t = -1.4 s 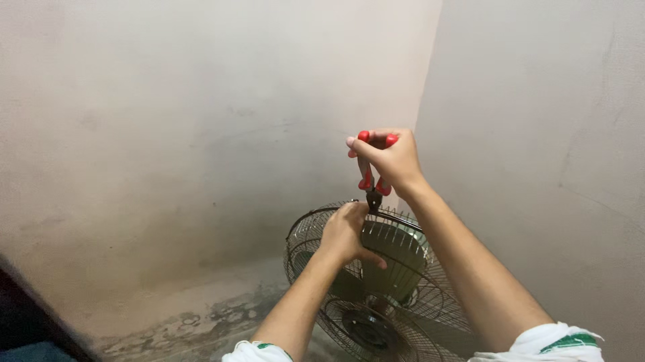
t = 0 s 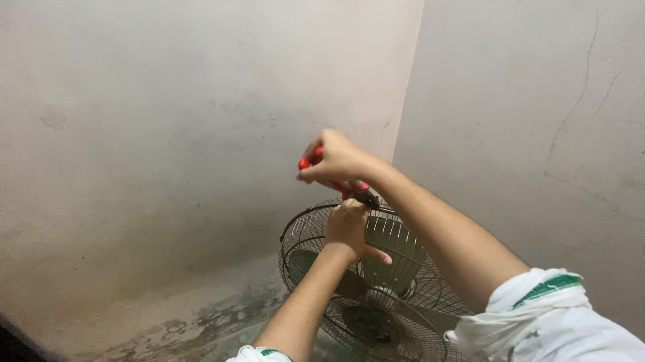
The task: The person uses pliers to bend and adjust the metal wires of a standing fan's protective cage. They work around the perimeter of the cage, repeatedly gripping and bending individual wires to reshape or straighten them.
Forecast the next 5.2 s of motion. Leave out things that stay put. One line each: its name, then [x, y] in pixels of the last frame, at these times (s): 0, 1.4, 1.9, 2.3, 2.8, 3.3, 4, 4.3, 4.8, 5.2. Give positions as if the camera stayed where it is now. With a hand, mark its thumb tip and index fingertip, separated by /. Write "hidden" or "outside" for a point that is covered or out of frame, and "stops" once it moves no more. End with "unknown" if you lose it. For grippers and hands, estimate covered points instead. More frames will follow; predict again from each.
red and grey pliers: [343, 185] [410, 174] [346, 215] [328, 210] [297, 199] [277, 228] [276, 227] [279, 229] [296, 240] [295, 242]
left hand: [390, 265]/[369, 204] [398, 244]/[370, 195] [358, 211]/[364, 215] [340, 210]/[327, 215] [311, 215]/[295, 219] [276, 231]/[268, 232] [278, 221]/[271, 227] [278, 224]/[270, 234] [292, 237]/[296, 247] [294, 238]/[298, 245]
right hand: [301, 177]/[308, 168] [467, 141]/[461, 145] [407, 201]/[392, 200] [354, 229]/[340, 242] [306, 242]/[297, 249] [326, 210]/[339, 192] [314, 202]/[332, 200] [317, 200]/[332, 199] [323, 198]/[332, 200] [324, 200]/[332, 201]

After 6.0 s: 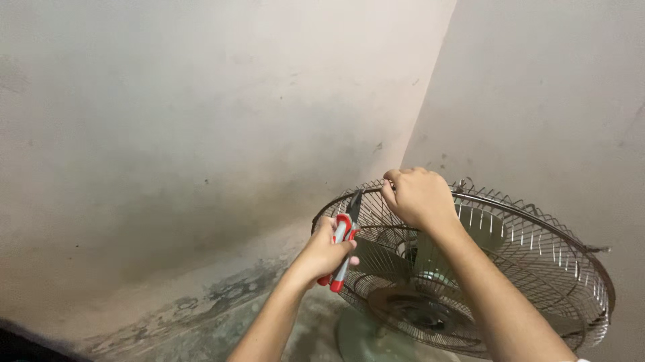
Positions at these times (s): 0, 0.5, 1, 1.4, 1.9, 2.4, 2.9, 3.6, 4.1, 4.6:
red and grey pliers: [344, 236] [343, 233] [340, 230] [333, 228] [339, 234] [337, 232] [341, 228] [332, 261] [290, 258] [293, 244]
left hand: [353, 242]/[346, 228] [345, 233]/[342, 226] [365, 242]/[349, 235] [352, 238]/[346, 237] [340, 227]/[349, 229] [346, 227]/[351, 226] [355, 228]/[362, 230] [351, 261]/[350, 260] [308, 255]/[307, 258] [292, 235]/[306, 248]
right hand: [387, 184]/[392, 181] [386, 184]/[391, 180] [387, 184]/[392, 181] [387, 184]/[392, 180] [386, 185]/[391, 180] [386, 184]/[391, 180] [385, 186]/[392, 183] [379, 194]/[390, 183] [370, 180]/[371, 167] [295, 246]/[298, 246]

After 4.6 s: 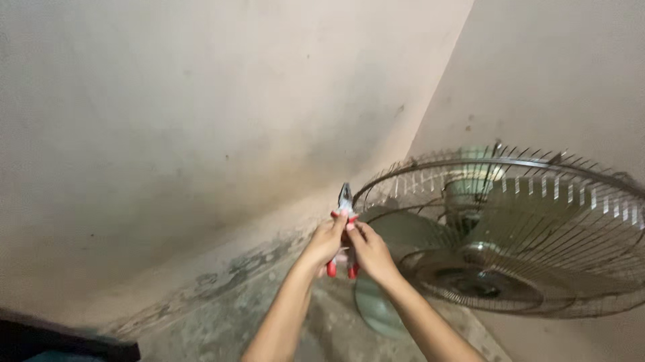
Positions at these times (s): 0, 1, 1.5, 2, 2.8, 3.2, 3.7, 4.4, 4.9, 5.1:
red and grey pliers: [345, 224] [345, 226] [349, 225] [352, 227] [334, 236] [342, 235] [349, 224] [351, 226] [345, 223] [338, 222]
left hand: [342, 214]/[356, 227] [350, 220]/[329, 234] [353, 216]/[337, 238] [370, 237]/[356, 240] [350, 242]/[346, 244] [341, 223]/[344, 244] [344, 213]/[343, 230] [366, 223]/[361, 224] [361, 227]/[355, 231] [345, 217]/[345, 227]
right hand: [351, 227]/[349, 226] [362, 233]/[350, 236] [365, 234]/[354, 234] [368, 236]/[353, 227] [375, 233]/[364, 234] [348, 236]/[338, 244] [358, 229]/[348, 232] [357, 233]/[346, 229] [383, 224]/[372, 220] [386, 228]/[373, 222]

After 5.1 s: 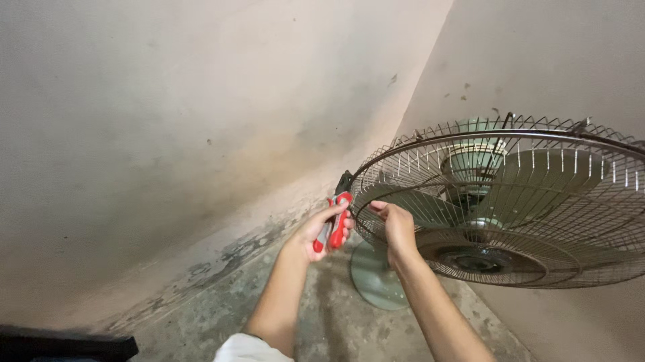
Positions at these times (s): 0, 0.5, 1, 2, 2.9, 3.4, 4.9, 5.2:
red and grey pliers: [337, 209] [343, 210] [343, 213] [314, 252] [409, 268] [464, 301] [433, 295] [425, 298]
left hand: [344, 203]/[345, 214] [341, 200]/[350, 208] [348, 206]/[354, 217] [322, 266]/[320, 260] [417, 268]/[419, 273] [474, 315]/[460, 298] [432, 313]/[426, 304] [429, 307]/[421, 304]
right hand: [386, 212]/[372, 206] [383, 213]/[371, 206] [370, 204]/[360, 211] [383, 204]/[368, 211] [447, 264]/[425, 259] [476, 315]/[466, 294] [437, 292]/[440, 290] [422, 299]/[418, 292]

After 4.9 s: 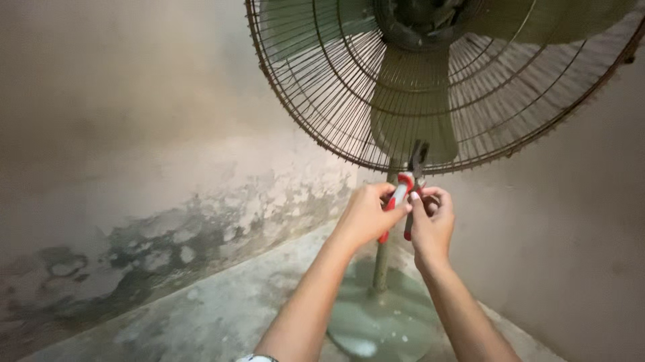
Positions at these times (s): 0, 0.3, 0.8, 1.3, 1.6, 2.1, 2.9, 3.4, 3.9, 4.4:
red and grey pliers: [406, 189] [394, 200] [386, 223] [402, 231] [411, 226] [410, 218] [415, 218] [413, 224] [407, 214] [402, 221]
left hand: [408, 207]/[397, 201] [400, 197]/[388, 206] [382, 201]/[377, 219] [357, 161]/[358, 161] [370, 162]/[364, 154] [396, 146]/[350, 153] [405, 130]/[344, 158] [372, 140]/[341, 150] [360, 149]/[337, 149] [362, 154]/[339, 148]
right hand: [416, 198]/[420, 195] [395, 218]/[386, 210] [389, 212]/[376, 218] [403, 216]/[384, 220] [410, 212]/[391, 219] [409, 204]/[393, 210] [416, 209]/[399, 215] [411, 207]/[403, 218] [407, 203]/[397, 206] [403, 211]/[389, 214]

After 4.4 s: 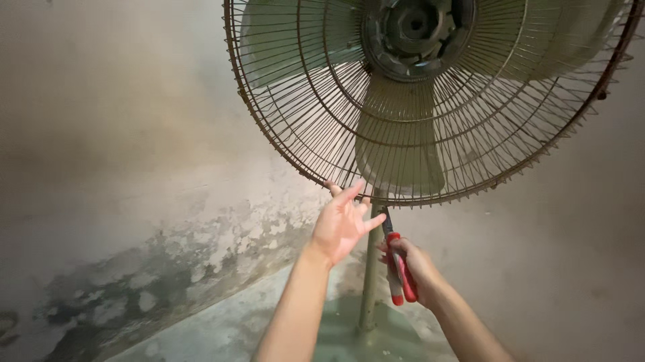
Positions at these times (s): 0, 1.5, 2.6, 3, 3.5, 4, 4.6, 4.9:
red and grey pliers: [396, 254] [394, 254] [394, 249] [388, 251] [390, 252] [395, 249] [394, 257] [422, 261]
left hand: [356, 187]/[328, 178] [362, 187]/[332, 182] [362, 187]/[330, 182] [360, 182]/[353, 174] [360, 181]/[365, 175] [358, 182]/[363, 174] [357, 181]/[360, 181] [355, 181]/[361, 180]
right hand: [396, 244]/[381, 247] [395, 242]/[381, 249] [397, 232]/[382, 241] [392, 234]/[378, 243] [393, 237]/[377, 245] [391, 231]/[385, 237] [383, 246]/[388, 256] [408, 260]/[424, 256]

